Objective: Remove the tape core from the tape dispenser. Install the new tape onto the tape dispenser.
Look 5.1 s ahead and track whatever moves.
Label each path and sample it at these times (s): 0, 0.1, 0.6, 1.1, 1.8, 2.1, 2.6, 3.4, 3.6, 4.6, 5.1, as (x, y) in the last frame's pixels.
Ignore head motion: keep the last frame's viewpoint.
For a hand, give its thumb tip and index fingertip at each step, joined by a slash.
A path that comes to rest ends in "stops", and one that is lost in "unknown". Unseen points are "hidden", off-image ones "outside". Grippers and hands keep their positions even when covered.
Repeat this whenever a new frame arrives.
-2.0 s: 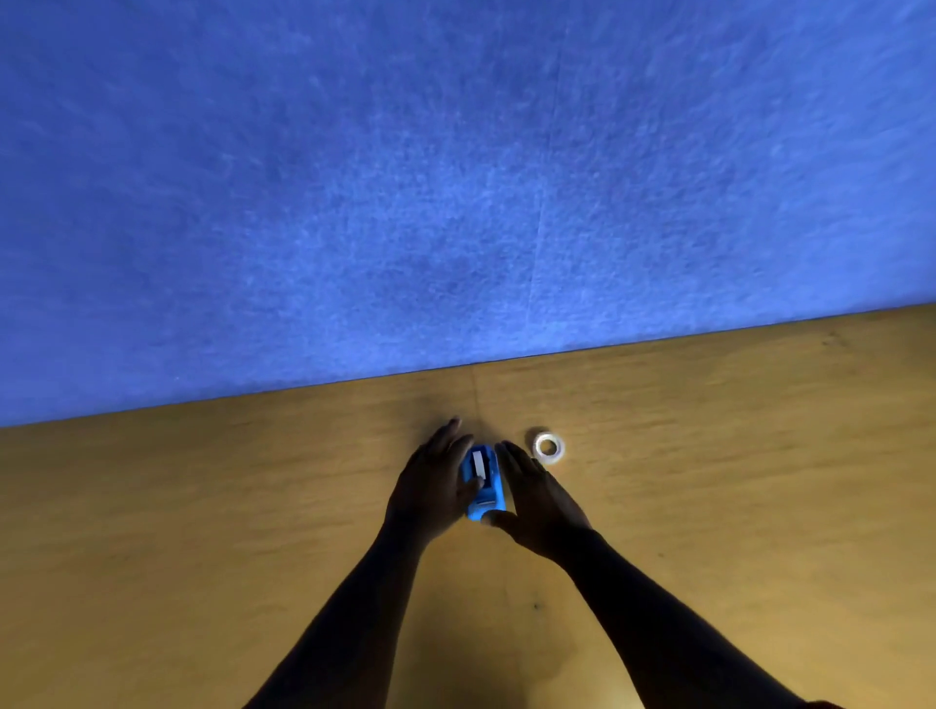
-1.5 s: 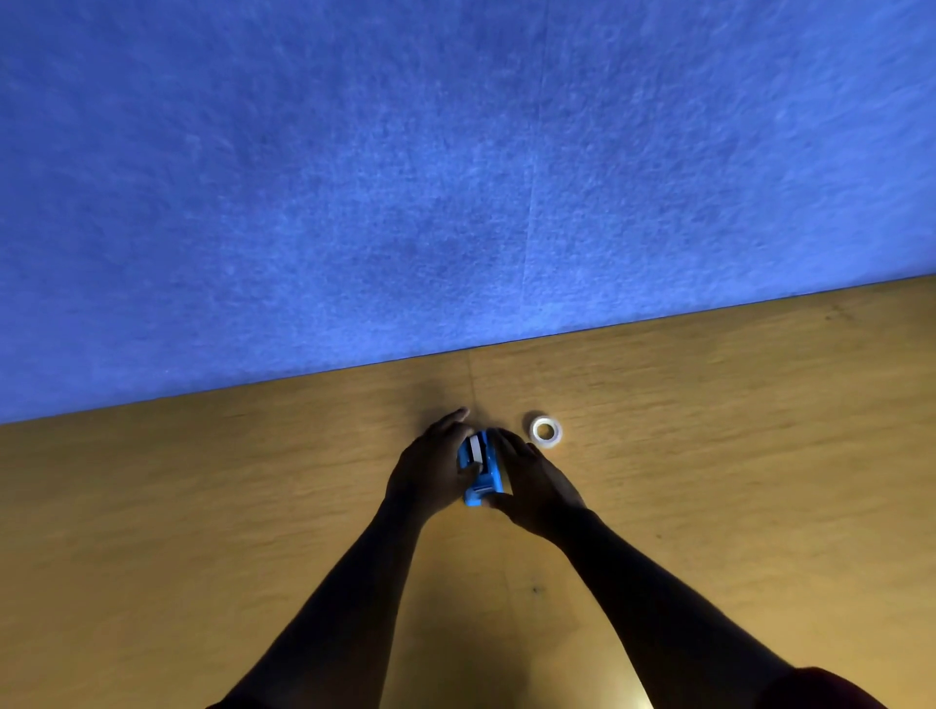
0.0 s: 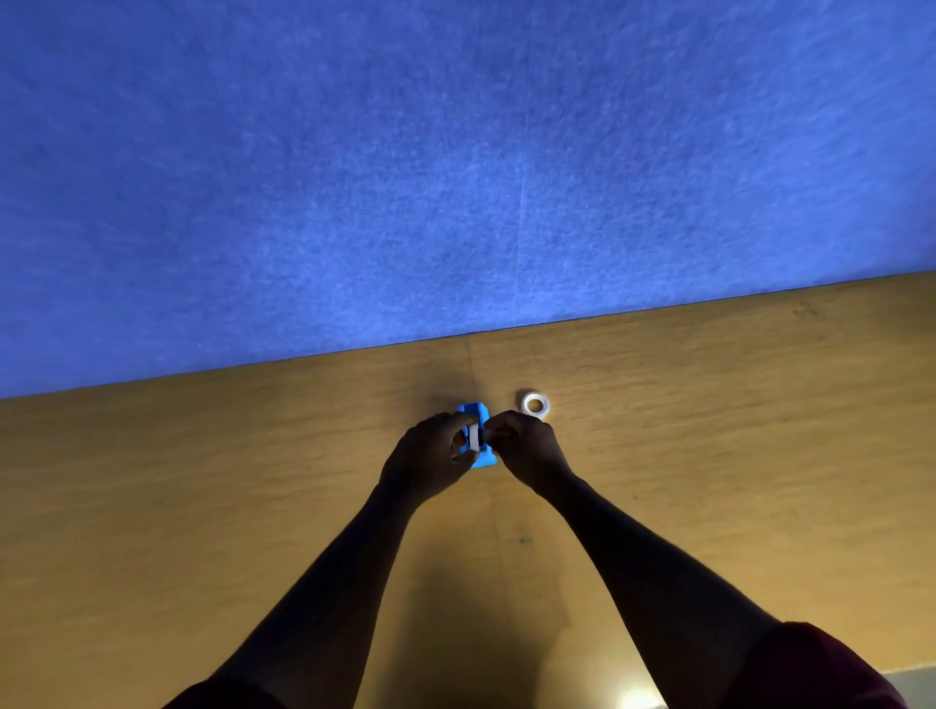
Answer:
used white tape roll: (474, 437) (475, 439) (468, 447) (474, 433) (463, 405) (462, 388) (467, 373) stops
black plastic tape core: hidden hidden hidden hidden (491, 415) (498, 410) (510, 415) (512, 410) (517, 411) (489, 414) (476, 412)
left hand: (477, 454)/(473, 416) (477, 457)/(472, 417) (477, 462)/(472, 421) (481, 450)/(481, 410) (470, 419)/(468, 386) (473, 400)/(462, 365) (477, 385)/(467, 363) (475, 381)/(463, 359) (477, 384)/(462, 359) (478, 422)/(477, 392) (474, 423)/(476, 404)
right hand: (489, 437)/(485, 436) (486, 441)/(483, 440) (478, 449)/(475, 441) (472, 433)/(473, 445) (497, 410)/(493, 420) (503, 406)/(501, 410) (515, 412)/(518, 407) (520, 410)/(525, 405) (523, 409)/(527, 404) (497, 413)/(498, 410) (486, 413)/(487, 409)

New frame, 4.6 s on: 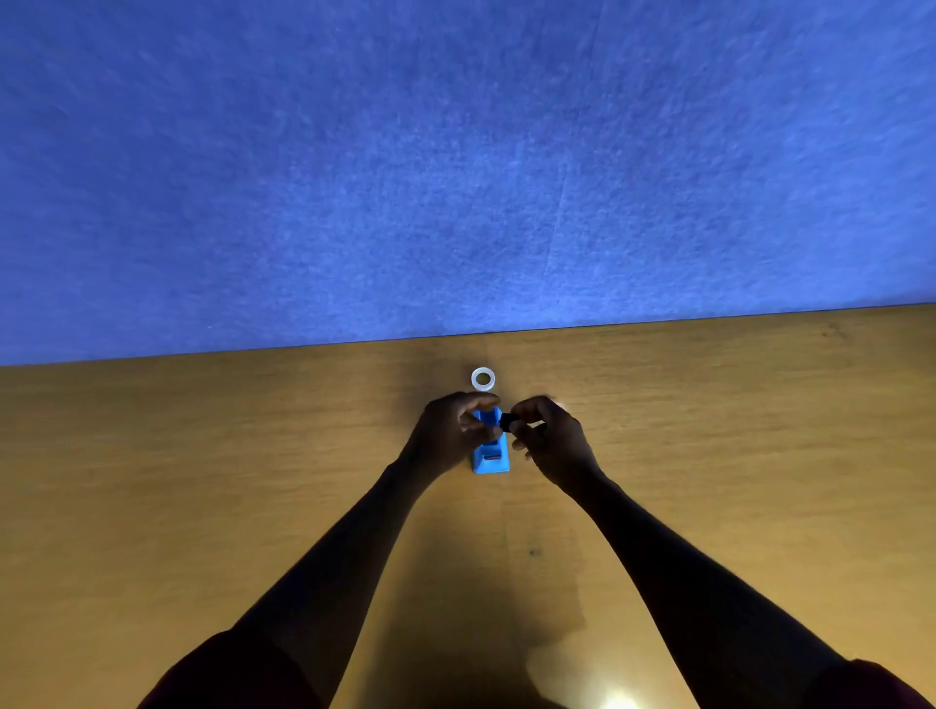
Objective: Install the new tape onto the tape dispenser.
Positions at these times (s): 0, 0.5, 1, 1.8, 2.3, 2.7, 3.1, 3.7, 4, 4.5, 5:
black plastic tape core: (507, 422) (494, 419) (484, 419) (481, 420) (481, 415) (482, 412) (485, 412) (497, 414) stops
new clear tape roll: (557, 406) (557, 406) (557, 406) (553, 414) (517, 411) (497, 412) (497, 414) (493, 414) stops
left hand: (496, 430)/(495, 398) (490, 430)/(493, 410) (483, 432)/(485, 415) (480, 432)/(481, 413) (477, 427)/(479, 409) (480, 425)/(479, 406) (487, 426)/(484, 410) (481, 426)/(484, 407) (485, 429)/(484, 414) (488, 421)/(486, 410) (487, 420)/(485, 405)
right hand: (516, 422)/(517, 419) (505, 421)/(505, 417) (532, 424)/(559, 382) (550, 434)/(551, 399) (516, 433)/(513, 392) (495, 435)/(496, 393) (494, 437)/(495, 394) (493, 441)/(493, 394) (490, 442)/(489, 398) (488, 437)/(488, 394) (489, 435)/(492, 397)

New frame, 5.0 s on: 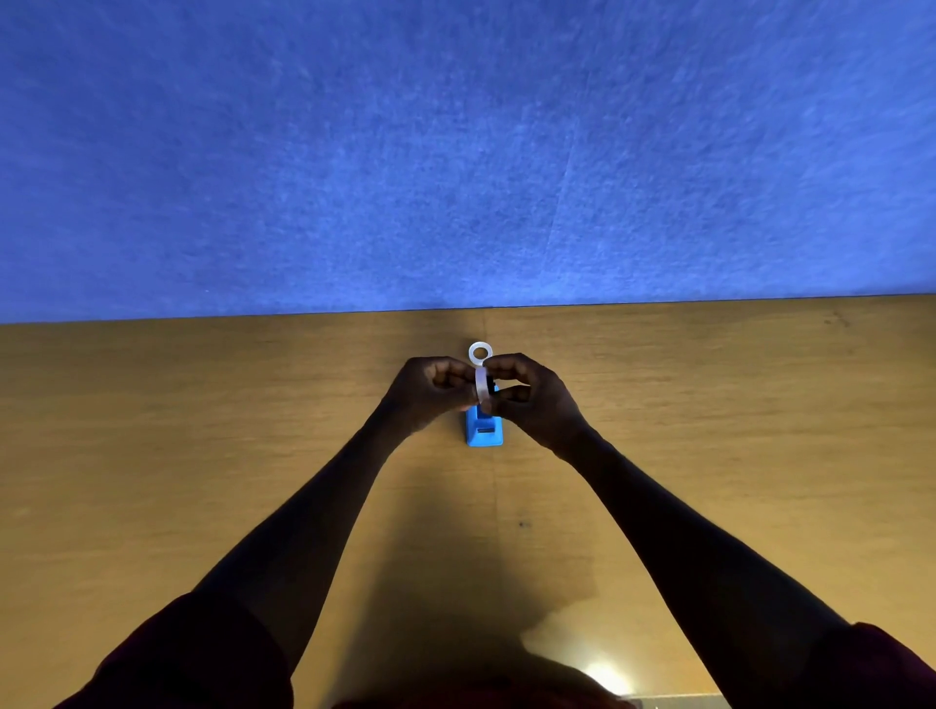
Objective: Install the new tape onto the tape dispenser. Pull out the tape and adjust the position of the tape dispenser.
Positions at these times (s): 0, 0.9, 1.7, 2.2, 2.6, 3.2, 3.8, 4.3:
left hand: (481, 392)/(480, 377) (477, 415)/(471, 361) (493, 407)/(484, 363) (487, 407)/(484, 370) (487, 412)/(483, 375) (483, 421)/(476, 368) (482, 450)/(470, 376) (483, 448)/(472, 378)
right hand: (482, 406)/(488, 369) (490, 406)/(496, 370) (487, 419)/(506, 372) (498, 450)/(508, 383) (498, 442)/(506, 384) (500, 443)/(509, 386) (497, 400)/(493, 378) (487, 399)/(482, 381)

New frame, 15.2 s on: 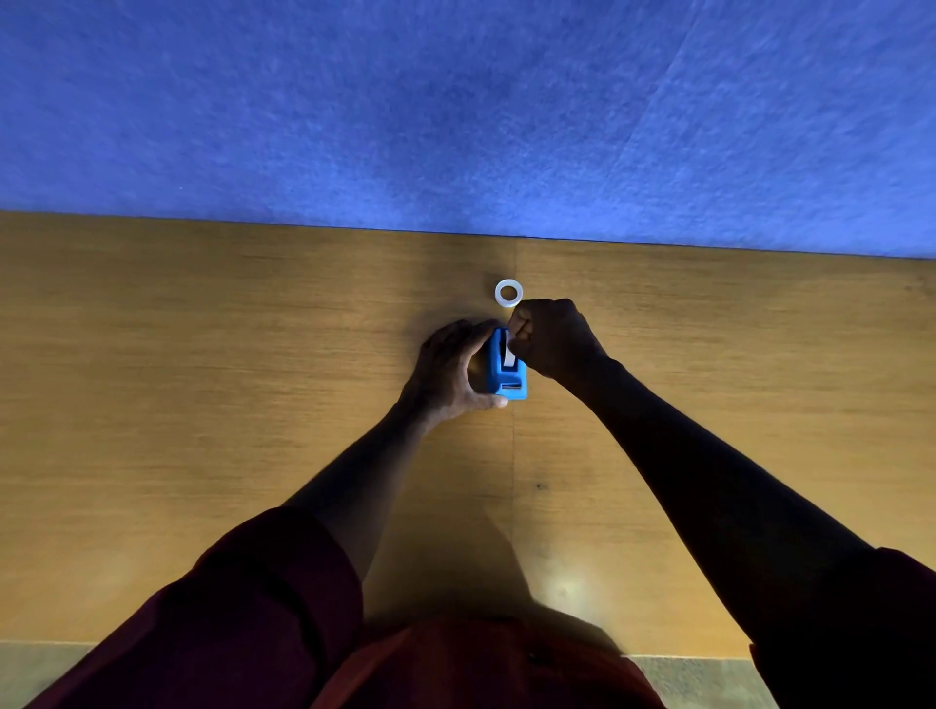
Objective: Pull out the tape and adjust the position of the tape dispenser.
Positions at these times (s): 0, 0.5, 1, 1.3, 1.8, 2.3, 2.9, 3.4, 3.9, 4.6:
right hand: (512, 339)/(516, 334) (511, 352)/(513, 337) (511, 357)/(510, 341) (513, 341)/(513, 342) (512, 329)/(519, 335) (511, 332)/(521, 334) (517, 343)/(525, 345) (527, 371)/(526, 359) (528, 377)/(526, 365) (526, 397)/(526, 400)

